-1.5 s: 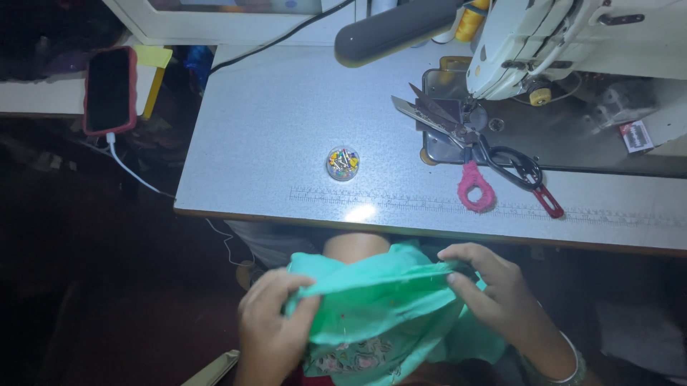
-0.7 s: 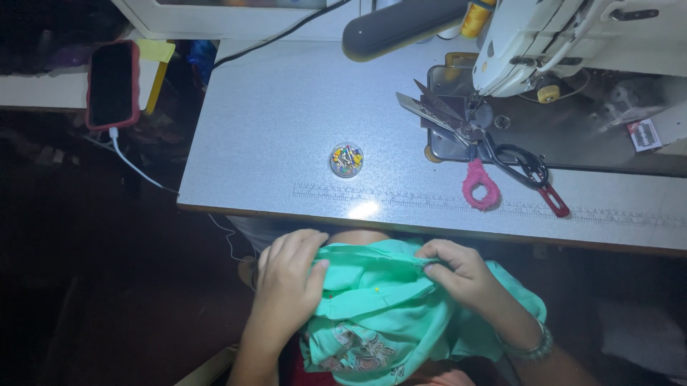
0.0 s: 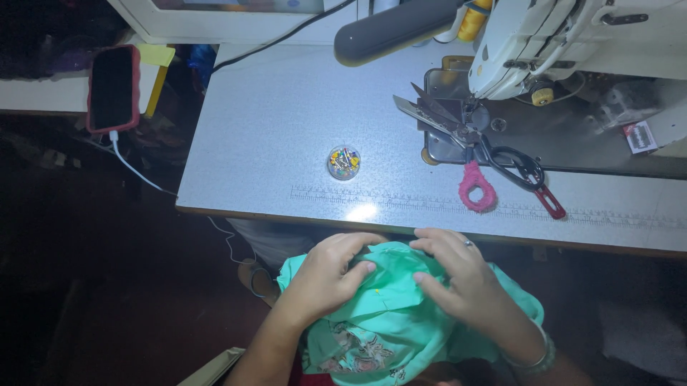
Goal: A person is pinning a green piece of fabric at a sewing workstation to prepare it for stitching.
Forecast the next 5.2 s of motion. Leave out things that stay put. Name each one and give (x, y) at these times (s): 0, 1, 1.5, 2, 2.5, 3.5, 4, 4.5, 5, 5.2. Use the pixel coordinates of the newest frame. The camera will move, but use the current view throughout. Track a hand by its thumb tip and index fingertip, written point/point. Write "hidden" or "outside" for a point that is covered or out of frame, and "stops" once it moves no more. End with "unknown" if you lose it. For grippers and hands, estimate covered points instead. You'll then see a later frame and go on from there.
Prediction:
left hand: (372, 266)/(384, 243) (335, 267)/(342, 241) (327, 270)/(331, 251) (326, 282)/(324, 264) (326, 277)/(326, 264) (324, 272)/(323, 256) (367, 273)/(371, 242) (388, 279)/(391, 255) (360, 282)/(362, 255) (335, 276)/(343, 260)
right hand: (419, 275)/(412, 249) (405, 268)/(405, 269) (406, 269)/(406, 269) (405, 278)/(407, 278) (399, 277)/(401, 275) (397, 275)/(401, 275) (396, 275)/(400, 274) (401, 274)/(403, 272) stops

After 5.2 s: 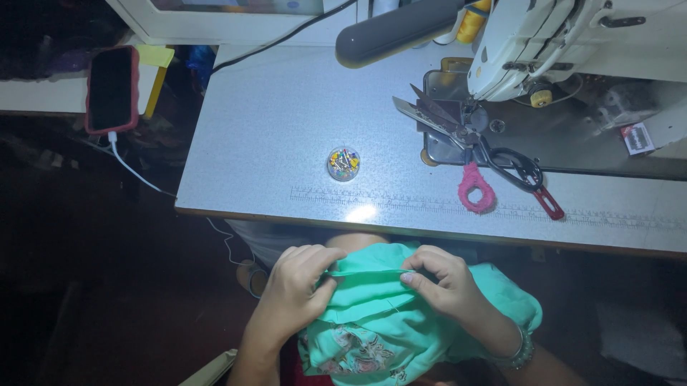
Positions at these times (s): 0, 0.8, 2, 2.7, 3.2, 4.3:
left hand: (334, 277)/(342, 261) (324, 276)/(325, 266) (387, 273)/(393, 245) (363, 263)/(362, 223) (360, 267)/(360, 224) (368, 269)/(373, 233)
right hand: (404, 275)/(405, 275) (402, 277)/(405, 277) (399, 273)/(401, 273) (367, 211)/(354, 196) (355, 153)/(360, 159) (399, 294)/(401, 304)

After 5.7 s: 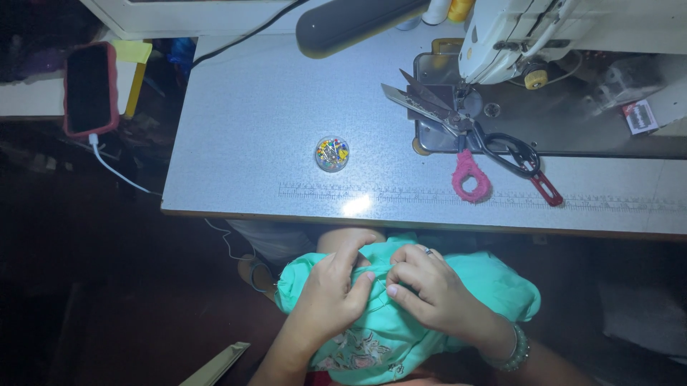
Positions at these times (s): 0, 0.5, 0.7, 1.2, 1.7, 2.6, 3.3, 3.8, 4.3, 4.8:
mint green printed fabric garment: (389, 318) (389, 318) (389, 318) (389, 318) (390, 319) (382, 305) (389, 311) stops
left hand: (369, 276)/(378, 242) (369, 273)/(373, 241) (368, 271)/(372, 242) (374, 271)/(373, 240) (370, 275)/(367, 243) (320, 223)/(307, 209) (390, 299)/(379, 239) (389, 295)/(369, 247) (390, 290)/(393, 261) (390, 290)/(392, 270)
right hand: (390, 287)/(394, 292) (391, 286)/(392, 286) (391, 287)/(391, 286) (393, 284)/(392, 286) (393, 284)/(394, 287) (416, 273)/(407, 257) (408, 274)/(402, 262) (412, 286)/(400, 261) (407, 271)/(411, 271) (400, 275)/(415, 273)

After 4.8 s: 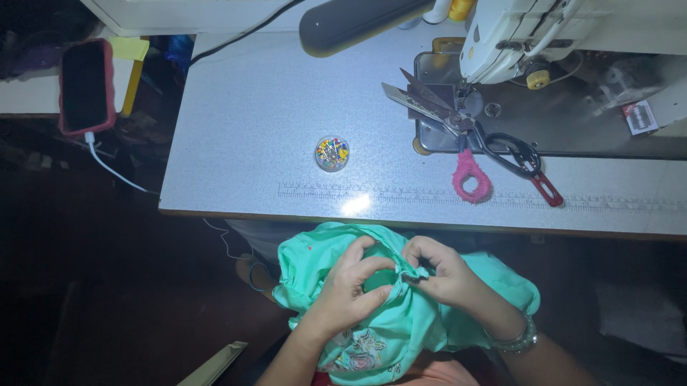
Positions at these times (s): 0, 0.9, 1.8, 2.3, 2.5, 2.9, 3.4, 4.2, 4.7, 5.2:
mint green printed fabric garment: (391, 309) (386, 308) (380, 310) outside (322, 322) (342, 304) (344, 303) (371, 310) stops
left hand: (391, 289)/(393, 269) (343, 269)/(351, 261) (226, 287)/(248, 268) unknown
right hand: (401, 274)/(416, 272) (432, 276)/(399, 272) (465, 244)/(436, 247) (370, 340)/(369, 350) (412, 280)/(399, 286) (431, 283)/(422, 282) (450, 287)/(433, 281) (428, 273)/(414, 275) (436, 266)/(416, 270) (420, 272)/(413, 271)

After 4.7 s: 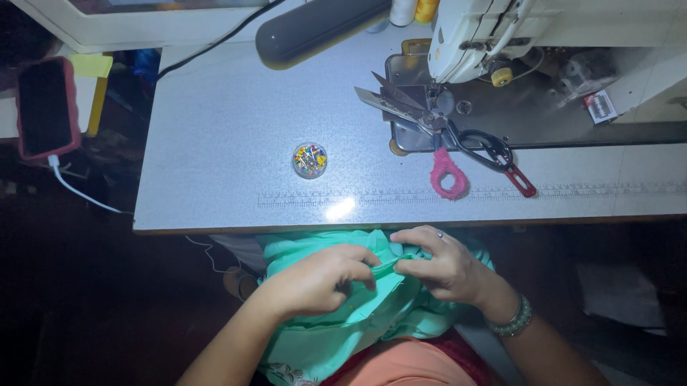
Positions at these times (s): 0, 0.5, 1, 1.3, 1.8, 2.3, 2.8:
left hand: (333, 287)/(372, 293) (338, 286)/(392, 276) (337, 289)/(389, 282) (340, 289)/(391, 283) (337, 287)/(388, 279) (330, 290)/(388, 270) (332, 289)/(380, 272)
right hand: (419, 263)/(401, 270) (404, 271)/(398, 271) (407, 268)/(396, 272) (409, 267)/(395, 271) (406, 263)/(396, 266) (389, 316)/(373, 306) (371, 328)/(353, 310)

